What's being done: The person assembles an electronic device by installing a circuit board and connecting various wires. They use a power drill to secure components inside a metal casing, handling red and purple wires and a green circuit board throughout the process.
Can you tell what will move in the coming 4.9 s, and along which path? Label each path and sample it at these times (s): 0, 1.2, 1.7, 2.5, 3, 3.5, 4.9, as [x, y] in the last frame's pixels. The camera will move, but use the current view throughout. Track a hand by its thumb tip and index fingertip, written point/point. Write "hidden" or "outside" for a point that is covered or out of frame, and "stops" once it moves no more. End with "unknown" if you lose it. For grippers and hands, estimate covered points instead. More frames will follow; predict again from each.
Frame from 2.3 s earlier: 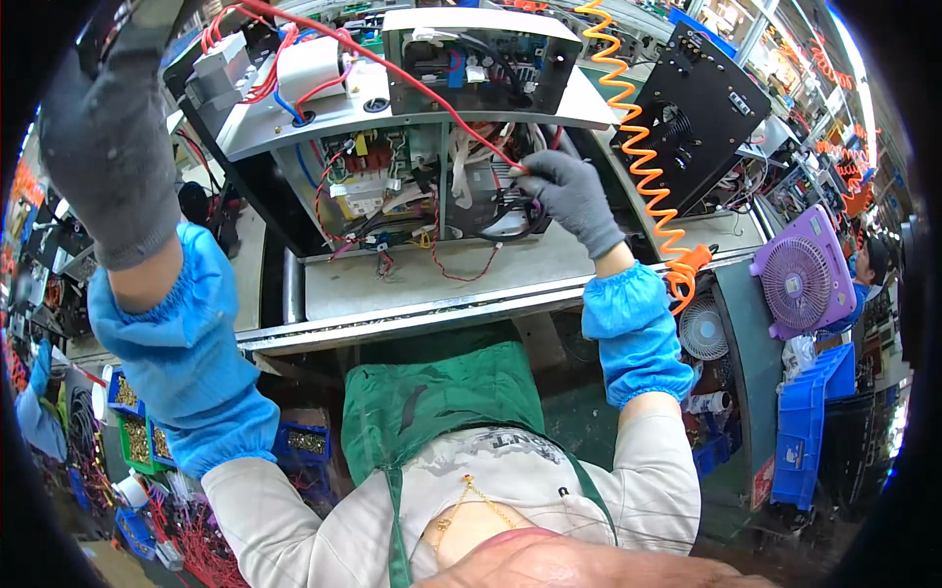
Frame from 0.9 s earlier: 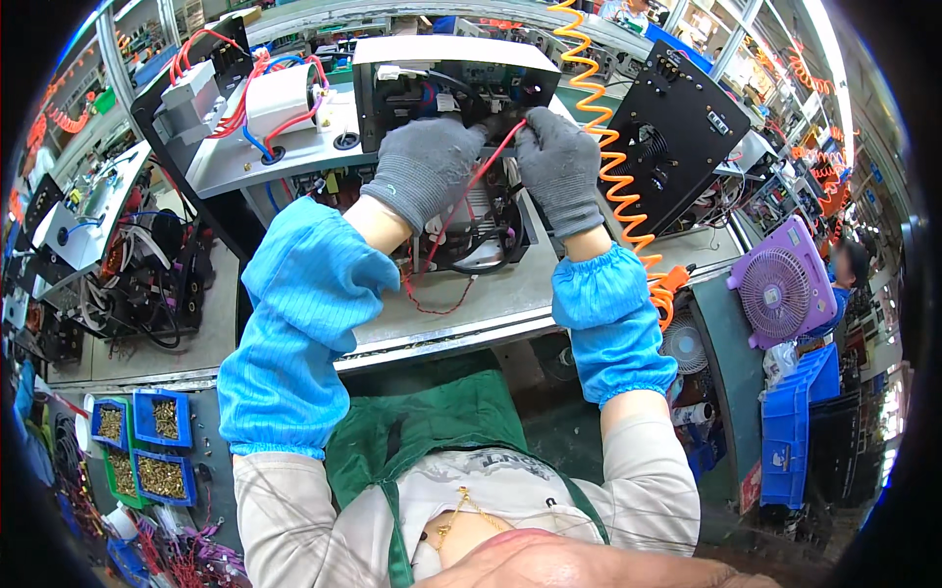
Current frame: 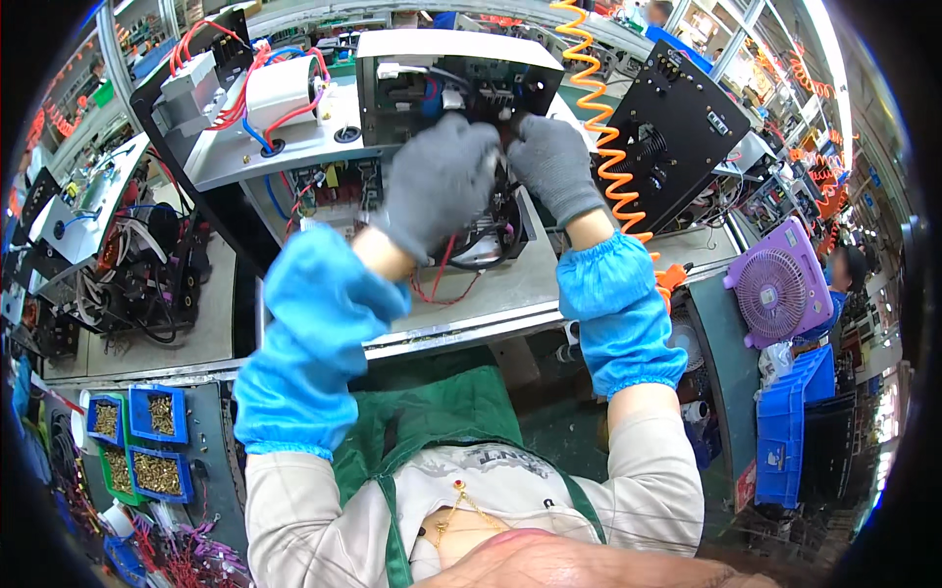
red wire with purple-sleeved ring terminal: [449, 247] [502, 213] [502, 213] [401, 203] [397, 185] [423, 184] hidden
long red wire: hidden hidden hidden hidden [510, 164] [507, 204] [443, 208]
left hand: [487, 167]/[494, 150] [496, 177]/[486, 176] [490, 201]/[484, 197] [447, 151]/[458, 138] [447, 128]/[454, 115] [468, 140]/[473, 123] [504, 117]/[530, 88]
right hand: [513, 140]/[518, 139] [516, 162]/[517, 156] [491, 170]/[492, 169] [499, 165]/[498, 172] [510, 176]/[508, 173] [508, 253]/[519, 258] [387, 289]/[389, 271]

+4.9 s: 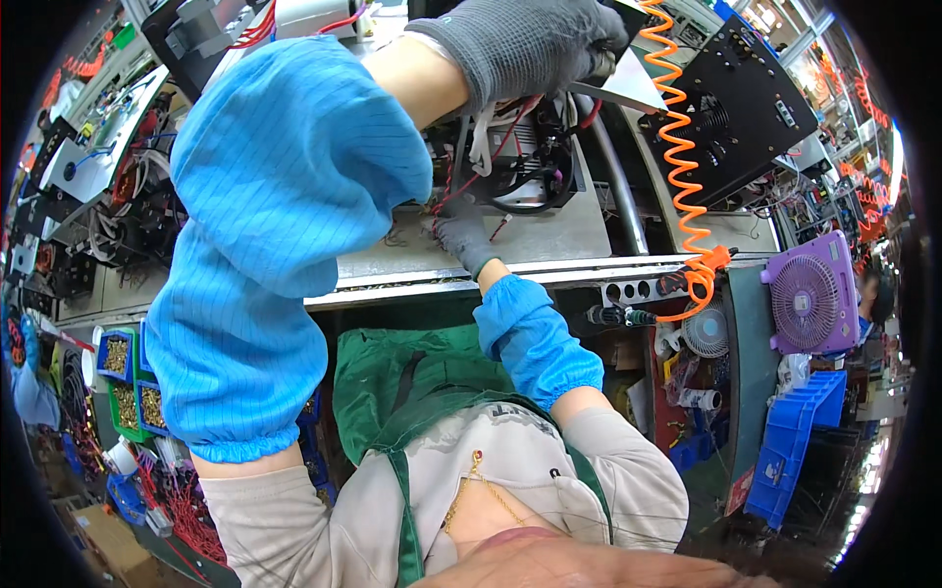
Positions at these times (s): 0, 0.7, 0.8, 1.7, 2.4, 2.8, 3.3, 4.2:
long red wire: [497, 147] [527, 155] [531, 152] [513, 146] [524, 140] [522, 142] [556, 199] [568, 200]
left hand: [589, 55]/[621, 31] [405, 227]/[412, 217] [412, 213]/[418, 202] [375, 238]/[378, 232] [380, 248]/[383, 241] [379, 247]/[381, 241] [427, 194]/[428, 171] [434, 175]/[440, 157]
right hand: [428, 222]/[433, 204] [430, 204]/[435, 201] [428, 212]/[435, 204] [422, 222]/[423, 219] [415, 220]/[419, 218] [414, 219]/[423, 215] [472, 183]/[477, 183] [479, 158]/[491, 154]

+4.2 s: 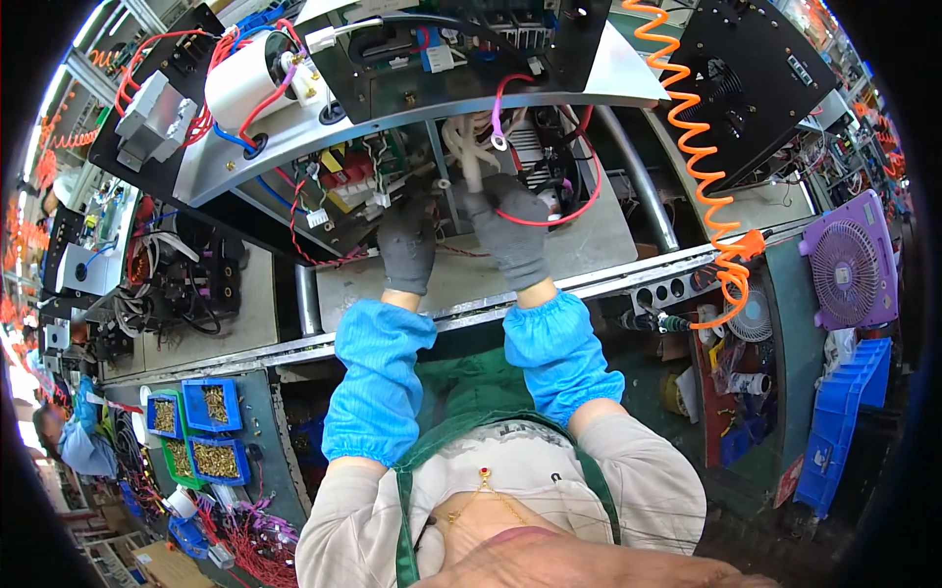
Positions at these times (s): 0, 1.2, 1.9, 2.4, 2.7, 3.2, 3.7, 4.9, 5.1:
long red wire: [571, 216] [547, 216] [554, 193] [540, 159] [425, 202] [384, 230] hidden hidden hidden
left hand: [425, 212]/[427, 191] [432, 198]/[425, 200] [418, 197]/[416, 196] [405, 205]/[406, 197] [399, 241]/[398, 221] [403, 249]/[398, 240] [381, 221]/[384, 211] [406, 232]/[398, 214] [406, 216]/[401, 202]
right hand: [463, 190]/[478, 180] [466, 201]/[468, 191] [486, 199]/[489, 190] [509, 179]/[511, 176] [508, 177]/[506, 176] [412, 230]/[409, 213] [412, 212]/[401, 202] [417, 208]/[412, 200] [406, 200]/[402, 187]

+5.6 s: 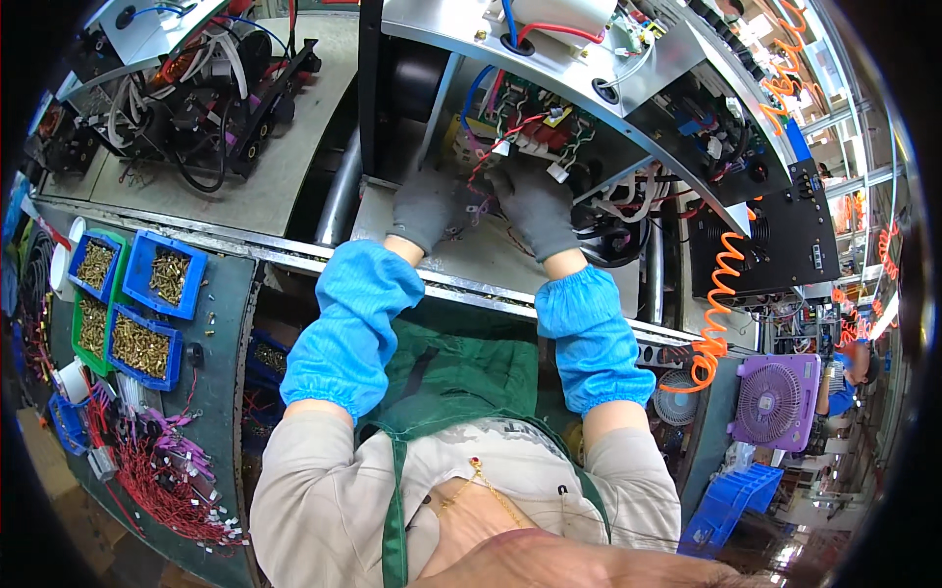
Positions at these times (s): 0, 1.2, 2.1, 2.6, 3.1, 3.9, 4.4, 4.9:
silver pneumatic screwdriver: [642, 379] [642, 379] [642, 379] [642, 379] [642, 379] [623, 370] [611, 392] [543, 382]
open metal device chassis: [586, 118] [586, 118] [579, 116] [620, 135] stops
left hand: [457, 193]/[451, 174] [456, 191]/[459, 178] [385, 123]/[369, 125] [214, 184]/[206, 169] [108, 299]/[112, 290] [90, 312]/[88, 317] [122, 241]/[123, 240] [488, 295]/[501, 293]
right hand: [495, 176]/[505, 168] [501, 169]/[507, 159] [566, 305]/[572, 298] [563, 302]/[573, 294] [565, 296]/[573, 289] [614, 379]/[628, 364] [622, 408]/[620, 381] [526, 401]/[510, 363]

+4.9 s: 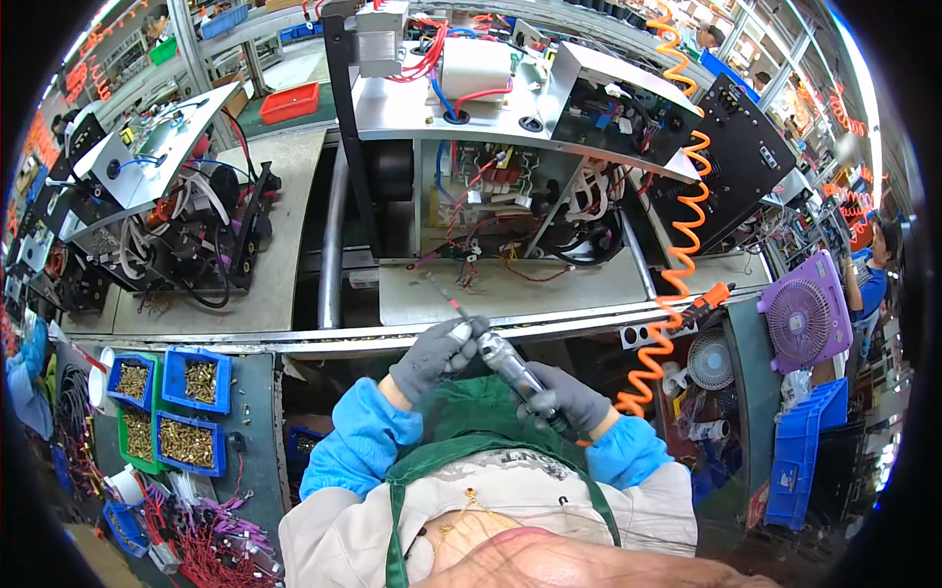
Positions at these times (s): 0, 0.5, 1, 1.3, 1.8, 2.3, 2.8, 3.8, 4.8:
silver pneumatic screwdriver: [514, 370] [521, 360] [509, 358] [503, 355] [518, 363] [541, 364] [561, 290] [548, 283] [545, 344]
left hand: [468, 326]/[483, 322] [432, 266]/[445, 269] [416, 243]/[427, 243] [421, 238]/[438, 254] [444, 245]/[452, 259] [458, 251]/[488, 258] [480, 199]/[479, 213] [494, 205]/[490, 207] [480, 219]/[492, 226]
right hand: [532, 406]/[511, 379] [547, 389]/[517, 328] [510, 385]/[509, 323] [506, 382]/[505, 318] [534, 378]/[507, 326] [546, 389]/[536, 330] [556, 312]/[559, 259] [595, 269]/[549, 258] [566, 358]/[554, 306]

